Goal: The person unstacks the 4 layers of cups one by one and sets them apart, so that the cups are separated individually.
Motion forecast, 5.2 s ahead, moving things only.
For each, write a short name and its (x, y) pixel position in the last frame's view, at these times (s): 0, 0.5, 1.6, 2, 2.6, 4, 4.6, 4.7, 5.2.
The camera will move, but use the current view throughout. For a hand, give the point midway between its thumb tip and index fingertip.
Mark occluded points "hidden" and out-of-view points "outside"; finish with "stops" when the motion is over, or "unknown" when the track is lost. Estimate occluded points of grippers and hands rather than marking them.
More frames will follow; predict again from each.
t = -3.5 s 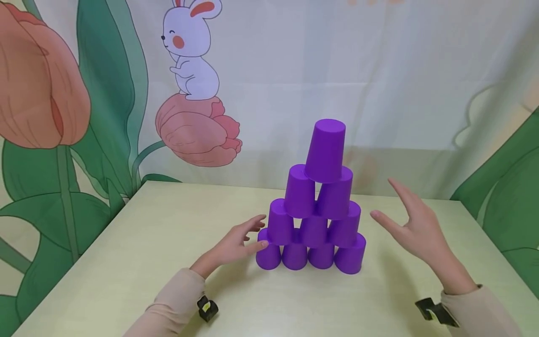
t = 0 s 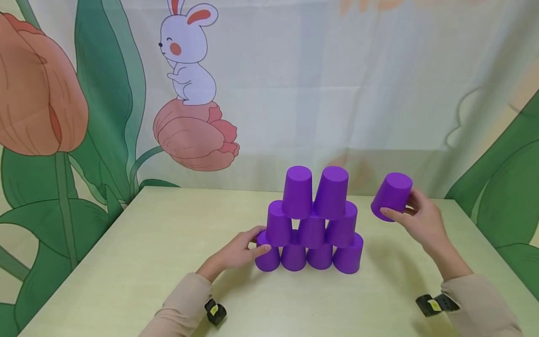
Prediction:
purple plastic cup: (392, 197) (391, 210) (388, 224) (389, 225) (382, 224) stops
right hand: (380, 195) (381, 206) (380, 221) (381, 222) (388, 209) (354, 194) (330, 188) stops

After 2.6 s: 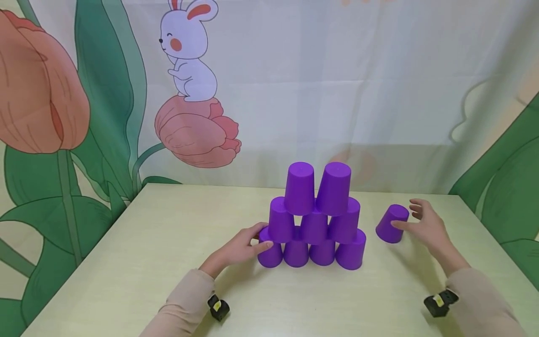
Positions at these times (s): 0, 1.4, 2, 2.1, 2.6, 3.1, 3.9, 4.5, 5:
purple plastic cup: (334, 189) (334, 189) (336, 188) (336, 189) (339, 188) (354, 193) (382, 202) (402, 210) (418, 218)
right hand: (391, 205) (357, 191) (332, 185) (330, 184) (332, 185) (347, 189) (371, 199) (391, 207) (405, 211)

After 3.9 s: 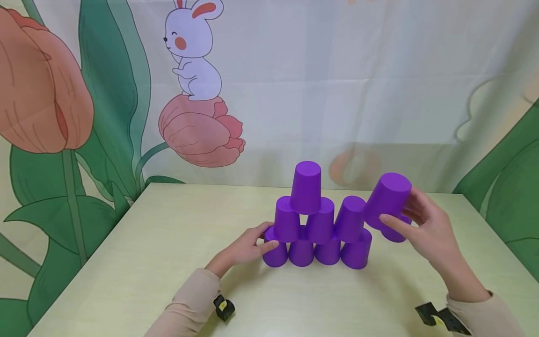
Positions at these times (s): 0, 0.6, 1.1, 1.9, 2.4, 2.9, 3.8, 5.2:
purple plastic cup: (387, 201) (407, 209) (424, 217) (436, 222) (434, 224) (430, 228) stops
right hand: (378, 198) (398, 206) (411, 210) (425, 215) (426, 216) (422, 220) (423, 221) (403, 206)

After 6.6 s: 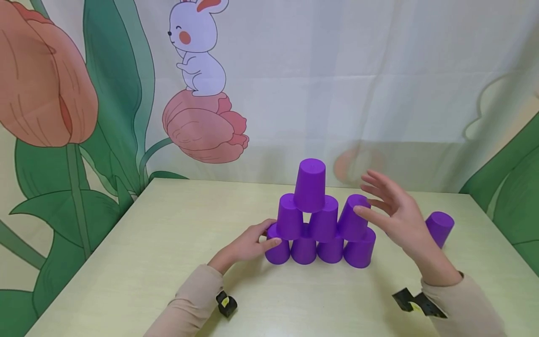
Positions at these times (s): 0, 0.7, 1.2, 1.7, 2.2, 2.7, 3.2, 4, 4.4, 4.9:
purple plastic cup: (310, 185) (310, 185) (310, 185) (312, 185) (322, 190) (336, 197) (355, 205) (386, 217) (400, 223) (415, 228)
right hand: (354, 187) (328, 177) (311, 174) (309, 177) (319, 181) (334, 188) (350, 195) (379, 209) (393, 214) (407, 217)

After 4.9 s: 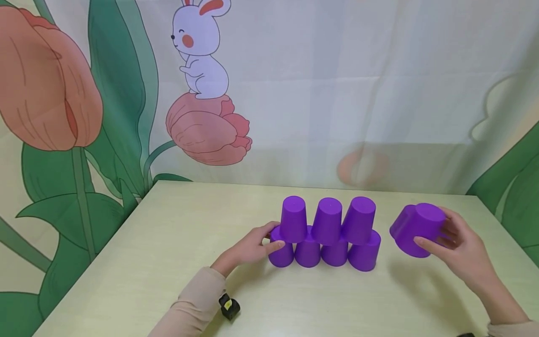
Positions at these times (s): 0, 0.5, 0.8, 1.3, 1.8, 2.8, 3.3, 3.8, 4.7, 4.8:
purple plastic cup: (421, 230) (430, 236) (441, 241) (467, 248) (469, 250) (473, 257) (477, 259) stops
right hand: (412, 219) (421, 224) (430, 229) (454, 233) unknown

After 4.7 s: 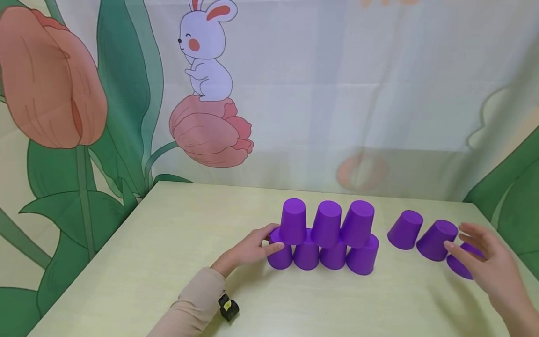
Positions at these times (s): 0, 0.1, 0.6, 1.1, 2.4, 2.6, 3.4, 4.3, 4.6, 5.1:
purple plastic cup: (357, 224) (357, 224) (357, 224) (357, 224) (357, 224) (357, 224) (358, 223) (361, 225) (366, 229) (374, 233)
right hand: (438, 226) (435, 226) (422, 225) (410, 224) (369, 215) (365, 213) (352, 206) (353, 208) (356, 210) (365, 213)

